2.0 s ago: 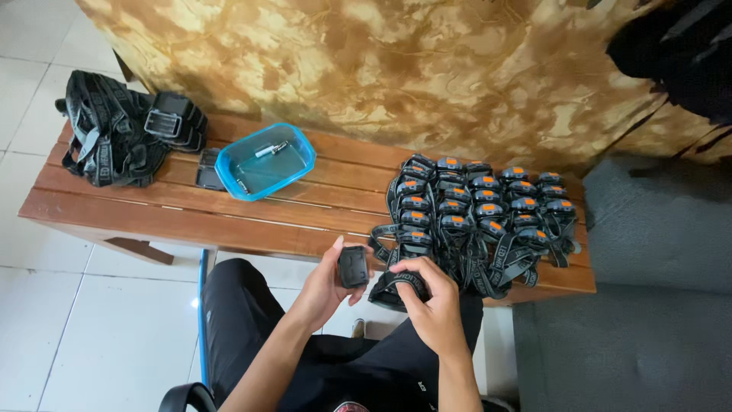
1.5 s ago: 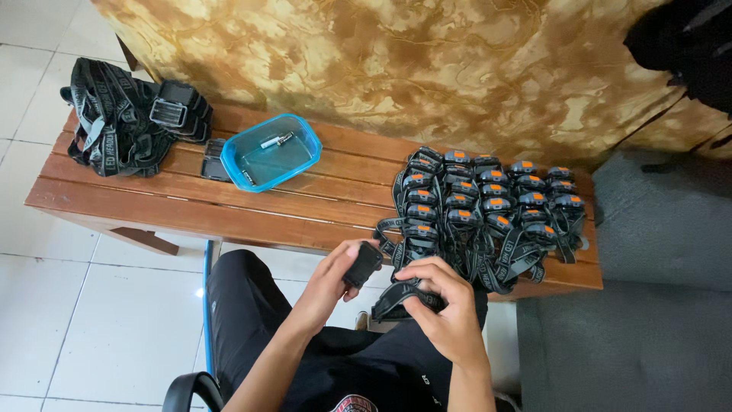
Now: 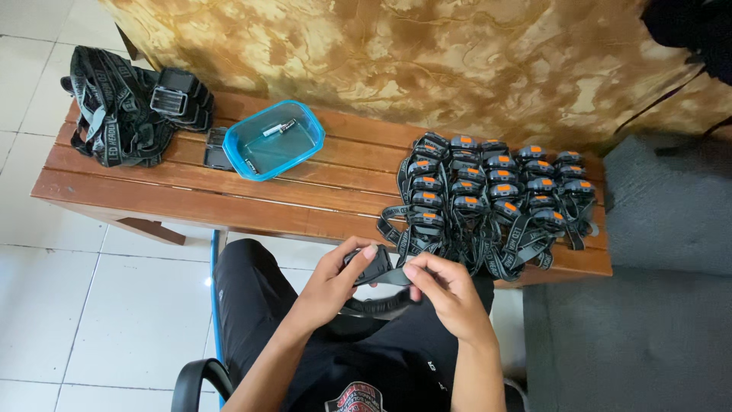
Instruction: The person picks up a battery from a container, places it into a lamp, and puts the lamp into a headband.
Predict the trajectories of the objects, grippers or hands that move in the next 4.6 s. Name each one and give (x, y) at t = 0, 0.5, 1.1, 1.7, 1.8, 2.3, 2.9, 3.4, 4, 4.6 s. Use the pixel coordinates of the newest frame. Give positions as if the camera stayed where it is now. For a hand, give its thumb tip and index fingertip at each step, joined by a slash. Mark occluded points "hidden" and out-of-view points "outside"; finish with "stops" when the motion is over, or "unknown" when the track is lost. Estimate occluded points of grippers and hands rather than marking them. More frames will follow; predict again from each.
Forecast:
left hand: (373, 252)/(385, 262) (371, 255)/(388, 262) (378, 268)/(384, 265) (376, 272)/(385, 262) (384, 276)/(392, 269) (378, 270)/(381, 257) (387, 289)/(380, 254) (387, 284)/(387, 256) (387, 287)/(391, 264) (376, 269)/(380, 282)
right hand: (409, 273)/(408, 293) (401, 273)/(399, 281) (413, 272)/(402, 278) (412, 278)/(403, 286) (412, 273)/(401, 280) (400, 294)/(401, 274) (399, 278)/(402, 293) (400, 280)/(406, 300) (406, 279)/(416, 298) (397, 278)/(395, 283)

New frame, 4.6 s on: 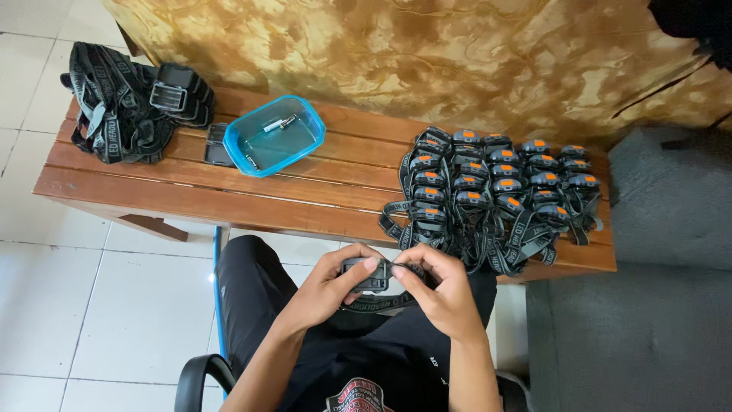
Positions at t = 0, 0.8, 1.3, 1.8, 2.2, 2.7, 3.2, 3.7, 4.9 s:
black headlamp with orange button: (366, 274) (407, 256) (411, 268) (402, 283) (396, 290) (442, 250) (446, 250) (447, 254) (421, 243)
black and gray headband strap: (383, 301) (374, 298) (377, 306) (377, 315) (372, 308) (377, 259) (379, 264) (387, 268) (356, 254)
left hand: (377, 264)/(381, 277) (381, 265)/(384, 238) (377, 267)/(380, 272) (371, 255)/(372, 261) (366, 256)/(368, 257) (348, 266)/(356, 249) (370, 280)/(371, 255) (381, 289)/(374, 286) (340, 247)/(343, 244)
right hand: (398, 273)/(396, 278) (398, 270)/(401, 241) (394, 283)/(394, 253) (387, 278)/(380, 265) (389, 276)/(372, 273) (425, 261)/(441, 241) (418, 257)/(439, 233) (420, 254)/(438, 236) (401, 253)/(412, 224)

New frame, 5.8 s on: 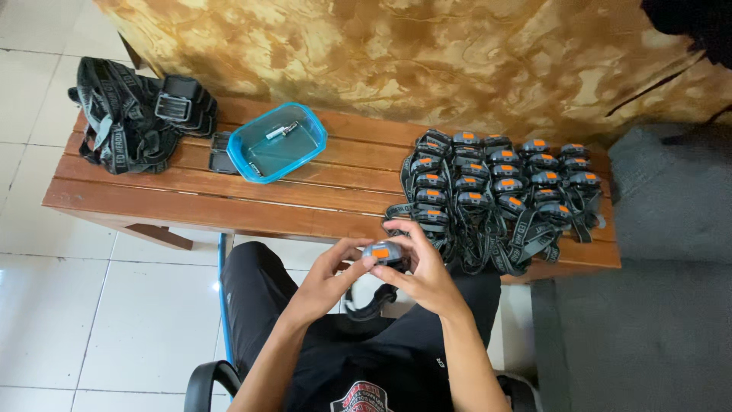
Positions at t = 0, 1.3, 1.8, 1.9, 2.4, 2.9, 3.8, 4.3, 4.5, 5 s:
black headlamp with orange button: (383, 253) (382, 242) (390, 245) (390, 245) (435, 221) (441, 205) (449, 200) (449, 200) (443, 201) (424, 208)
black and gray headband strap: (368, 302) (367, 284) (381, 290) (381, 291) (404, 260) (413, 252) (416, 250) (417, 249) (416, 251) (405, 253)
left hand: (374, 266)/(374, 246) (365, 250)/(368, 235) (377, 252)/(382, 255) (377, 251)/(380, 254) (388, 266)/(392, 256) (321, 205)/(324, 209) (323, 218)/(325, 222) (324, 218)/(325, 223) (324, 218)/(325, 223) (339, 220)/(340, 220)
right hand: (376, 279)/(385, 230) (385, 243)/(374, 234) (388, 244)/(392, 240) (391, 244)/(393, 240) (413, 226)/(445, 208) (423, 208)/(442, 195) (434, 203)/(452, 190) (430, 206)/(451, 192) (426, 205)/(445, 190) (411, 209)/(426, 196)

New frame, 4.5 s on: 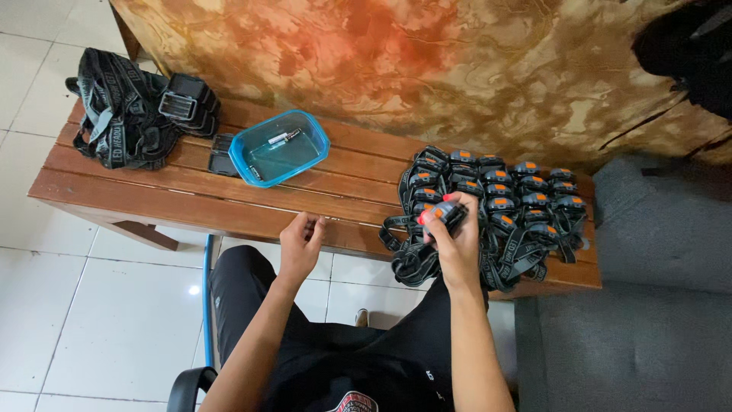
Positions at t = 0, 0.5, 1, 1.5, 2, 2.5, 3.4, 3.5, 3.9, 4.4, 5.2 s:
black headlamp with orange button: (444, 215) (424, 221) (395, 234) (330, 220) (375, 258) (394, 245) (402, 266) (427, 260) (421, 254) (398, 269) (419, 252)
black and gray headband strap: (415, 262) (403, 264) (384, 266) (363, 259) (364, 302) (374, 285) (358, 266) (365, 261) (370, 258) (372, 303) (389, 267)
left hand: (322, 225)/(323, 230) (338, 228)/(339, 228) (387, 241)/(393, 237) (310, 219)/(331, 220) (369, 244)/(374, 238) (357, 246)/(358, 267) (363, 256)/(371, 234) (349, 271)/(353, 249) (358, 272)/(361, 249) (395, 284)/(394, 272) (394, 278)/(403, 256)
right hand: (428, 218)/(446, 205) (411, 221)/(426, 209) (394, 232)/(395, 215) (383, 267)/(383, 261) (371, 277)/(368, 242) (395, 265)/(393, 236) (383, 288)/(378, 261) (418, 263)/(413, 227) (403, 254)/(411, 214) (386, 259)/(390, 237) (405, 267)/(419, 225)

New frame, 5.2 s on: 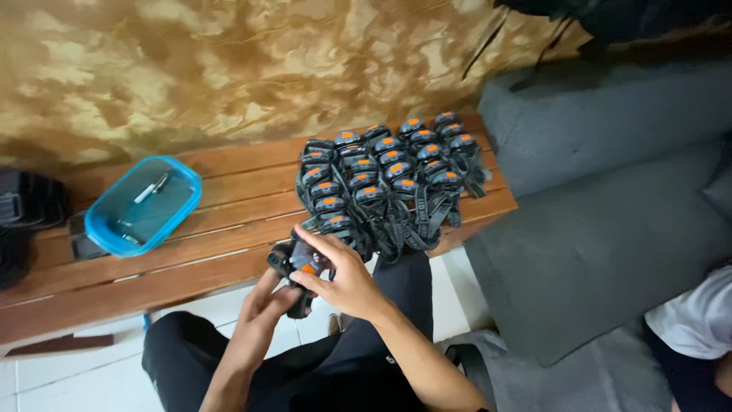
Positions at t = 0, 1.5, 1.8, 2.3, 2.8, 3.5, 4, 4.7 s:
black headlamp with orange button: (305, 260) (495, 150) (494, 145) (494, 149) (488, 148) (456, 152) (452, 180) (452, 180)
black and gray headband strap: (292, 284) (488, 168) (493, 166) (488, 165) (484, 165) (458, 193) stops
left hand: (297, 294)/(303, 266) (477, 190)/(470, 168) (472, 146)/(482, 136) (474, 148)/(483, 144) (471, 146)/(476, 136) (349, 194)/(315, 172) (338, 214)/(309, 194) (134, 287)/(149, 282)
right hand: (295, 281)/(296, 233) (487, 163)/(492, 148) (488, 161)/(492, 147) (488, 165)/(486, 142) (487, 166)/(502, 140) (447, 154)/(454, 139) (379, 192)/(388, 163) (295, 230)/(295, 209)

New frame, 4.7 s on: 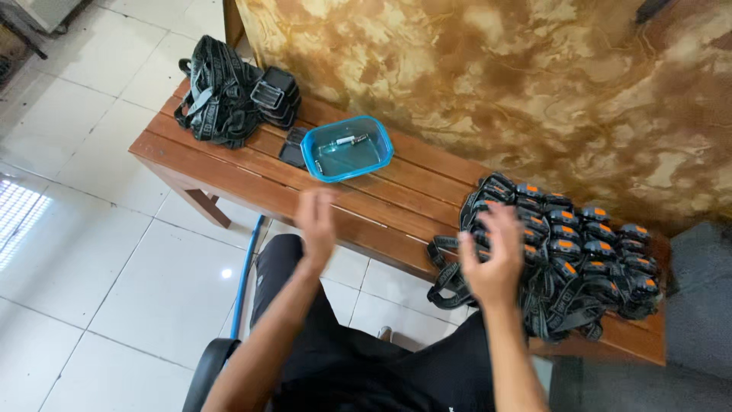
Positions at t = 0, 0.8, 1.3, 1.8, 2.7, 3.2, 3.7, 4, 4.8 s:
black lamp with open battery cover: (294, 148) (306, 152) (309, 198) (434, 216) (426, 223) (423, 215) (425, 211) (422, 208) (416, 211)
blue plastic container: (347, 149) (347, 149) (347, 149) (347, 149) (347, 149) (347, 149) (347, 149) (347, 149) (371, 160)
left hand: (327, 199)/(337, 201) (295, 154)/(290, 154) (303, 176)/(302, 167) (424, 225)/(423, 213) (416, 240)/(416, 223) (412, 225)/(411, 215) (414, 223)/(412, 217) (412, 224)/(406, 219) (367, 194)/(347, 164)
right hand: (463, 237)/(478, 220) (399, 235)/(409, 220) (407, 228)/(413, 219) (444, 234)/(436, 228) (436, 241)/(432, 240) (429, 231)/(431, 233) (434, 222)/(432, 224) (434, 218)/(437, 219) (441, 223)/(439, 225)

